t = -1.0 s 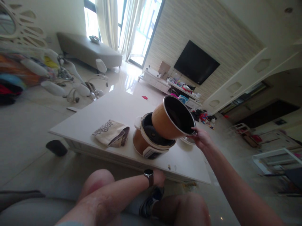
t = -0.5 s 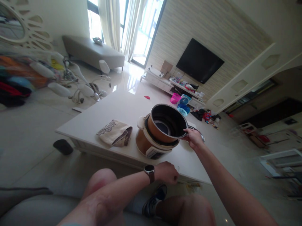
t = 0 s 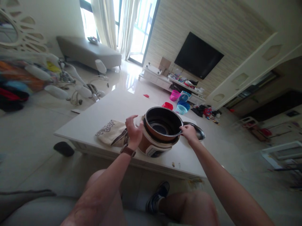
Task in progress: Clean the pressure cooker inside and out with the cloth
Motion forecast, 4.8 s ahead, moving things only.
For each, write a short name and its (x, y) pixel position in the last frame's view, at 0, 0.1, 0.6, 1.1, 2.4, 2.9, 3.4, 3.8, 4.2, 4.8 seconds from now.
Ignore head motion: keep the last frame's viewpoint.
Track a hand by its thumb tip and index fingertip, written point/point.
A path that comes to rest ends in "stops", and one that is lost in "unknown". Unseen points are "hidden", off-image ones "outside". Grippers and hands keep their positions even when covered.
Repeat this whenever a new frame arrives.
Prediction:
cream and brown cooker lid: (195, 131) (195, 131) (195, 131) (192, 129) (223, 179) (244, 209) (191, 146) (171, 121) (164, 123) (164, 123)
left hand: (141, 122)/(138, 118) (141, 120)/(137, 116) (145, 121)/(138, 116) (149, 117)/(142, 114) (185, 172)/(186, 170) (183, 172)/(190, 177) (149, 124)/(153, 132) (145, 119)/(141, 114) (149, 119)/(147, 114) (150, 118)/(147, 114)
right hand: (179, 128)/(180, 131) (179, 129)/(180, 133) (191, 136)/(193, 139) (193, 138)/(195, 138) (243, 206)/(233, 197) unknown

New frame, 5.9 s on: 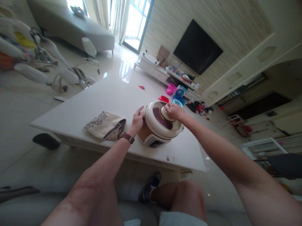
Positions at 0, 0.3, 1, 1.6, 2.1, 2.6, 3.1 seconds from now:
pressure cooker body: (155, 132) (155, 132) (155, 131) (157, 121) (159, 121) (157, 122) (157, 122)
cream and brown cooker lid: (163, 119) (163, 119) (164, 118) (164, 107) stops
left hand: (144, 112)/(145, 106) (144, 112)/(144, 106) (143, 112)/(140, 106) (149, 116)/(148, 110) (151, 118)/(149, 110) (147, 117)/(147, 111) (147, 117)/(147, 111)
right hand: (164, 106)/(168, 106) (164, 110)/(167, 108) (165, 110)/(167, 107) (165, 99)/(167, 97) (171, 133)/(171, 130) (166, 129)/(168, 124) (165, 129)/(168, 124)

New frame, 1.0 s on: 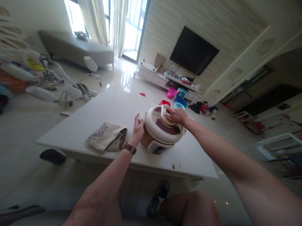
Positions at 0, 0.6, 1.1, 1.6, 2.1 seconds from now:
pressure cooker body: (158, 138) (159, 127) stops
cream and brown cooker lid: (165, 123) (164, 112) stops
left hand: (143, 119)/(140, 114) (150, 123)/(148, 117) (152, 125)/(150, 117) (148, 124)/(148, 118) (149, 124)/(147, 117)
right hand: (165, 115)/(168, 112) (164, 104)/(166, 102) (175, 138)/(175, 135) (169, 134)/(170, 129) (168, 135)/(170, 129)

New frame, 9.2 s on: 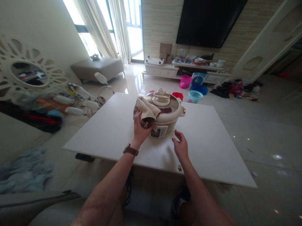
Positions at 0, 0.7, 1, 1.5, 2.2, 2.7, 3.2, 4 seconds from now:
beige patterned cloth: (147, 113) (138, 124) (138, 124) (139, 121) (151, 116) (154, 111) (148, 107) (125, 123)
left hand: (152, 124)/(142, 112) (141, 125)/(141, 124) (142, 124)/(141, 123) (144, 125)/(142, 123) (155, 130)/(156, 119) (159, 122)/(162, 113) (153, 116)/(152, 106) (121, 120)/(126, 117)
right hand: (173, 138)/(173, 132) (170, 135)/(172, 127) (170, 136)/(172, 126) (168, 135)/(171, 126) (168, 136)/(171, 126) (170, 137)/(172, 127) (171, 137)/(172, 127) (158, 136)/(157, 134)

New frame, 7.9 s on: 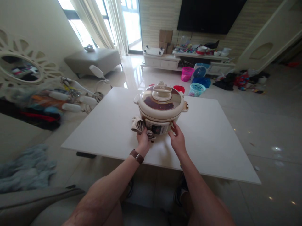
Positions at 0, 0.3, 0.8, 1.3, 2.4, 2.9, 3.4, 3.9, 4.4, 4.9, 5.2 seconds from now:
beige patterned cloth: (142, 129) (143, 127) (143, 124) (142, 123) (142, 123) (141, 125) (143, 129) (145, 133) (136, 114) (147, 103) (141, 103)

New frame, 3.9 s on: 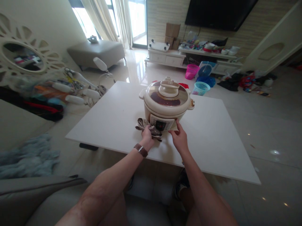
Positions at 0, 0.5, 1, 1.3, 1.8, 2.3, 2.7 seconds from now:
beige patterned cloth: (148, 129) (141, 109) (153, 98) (147, 98) (155, 103) (140, 109) (141, 111)
left hand: (150, 125)/(151, 124) (147, 115)/(143, 111) (159, 109)/(152, 97) (152, 109)/(151, 106) (162, 115)/(156, 101) (145, 115)/(145, 114) (148, 119)/(147, 118)

